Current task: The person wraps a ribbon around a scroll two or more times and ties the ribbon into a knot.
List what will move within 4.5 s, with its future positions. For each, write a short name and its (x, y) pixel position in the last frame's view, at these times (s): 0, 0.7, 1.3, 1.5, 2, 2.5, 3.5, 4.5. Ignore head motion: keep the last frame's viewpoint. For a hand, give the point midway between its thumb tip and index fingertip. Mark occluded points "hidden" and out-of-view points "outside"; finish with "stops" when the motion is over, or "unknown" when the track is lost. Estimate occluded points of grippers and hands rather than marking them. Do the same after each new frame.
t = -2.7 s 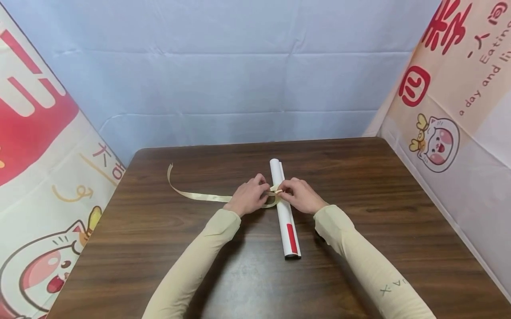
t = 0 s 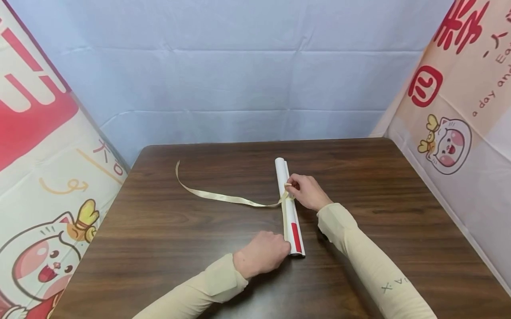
left hand: (285, 252) (297, 272) (309, 275) (312, 277) (319, 291) (322, 306) (289, 198) (293, 193)

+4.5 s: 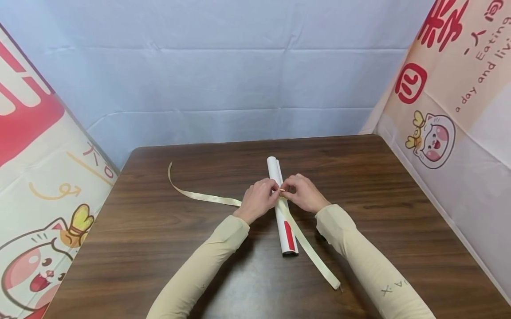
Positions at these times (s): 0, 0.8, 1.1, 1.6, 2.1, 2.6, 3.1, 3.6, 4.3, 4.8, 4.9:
right hand: (286, 194) (290, 209) (292, 203) (297, 210) (292, 199) (290, 195) (287, 189) stops

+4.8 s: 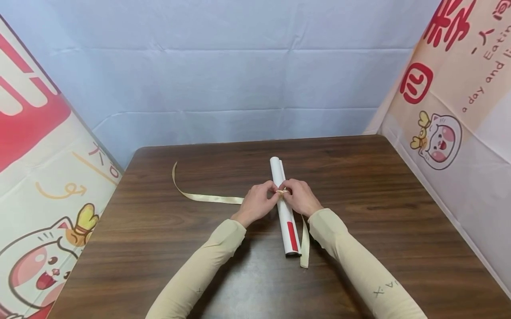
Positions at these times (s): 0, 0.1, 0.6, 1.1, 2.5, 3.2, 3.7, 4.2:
left hand: (284, 193) (284, 193) (281, 193) (275, 193) (271, 199) (263, 200) stops
right hand: (287, 192) (288, 192) (291, 191) (299, 192) (307, 191) (311, 193) (312, 193) (309, 189)

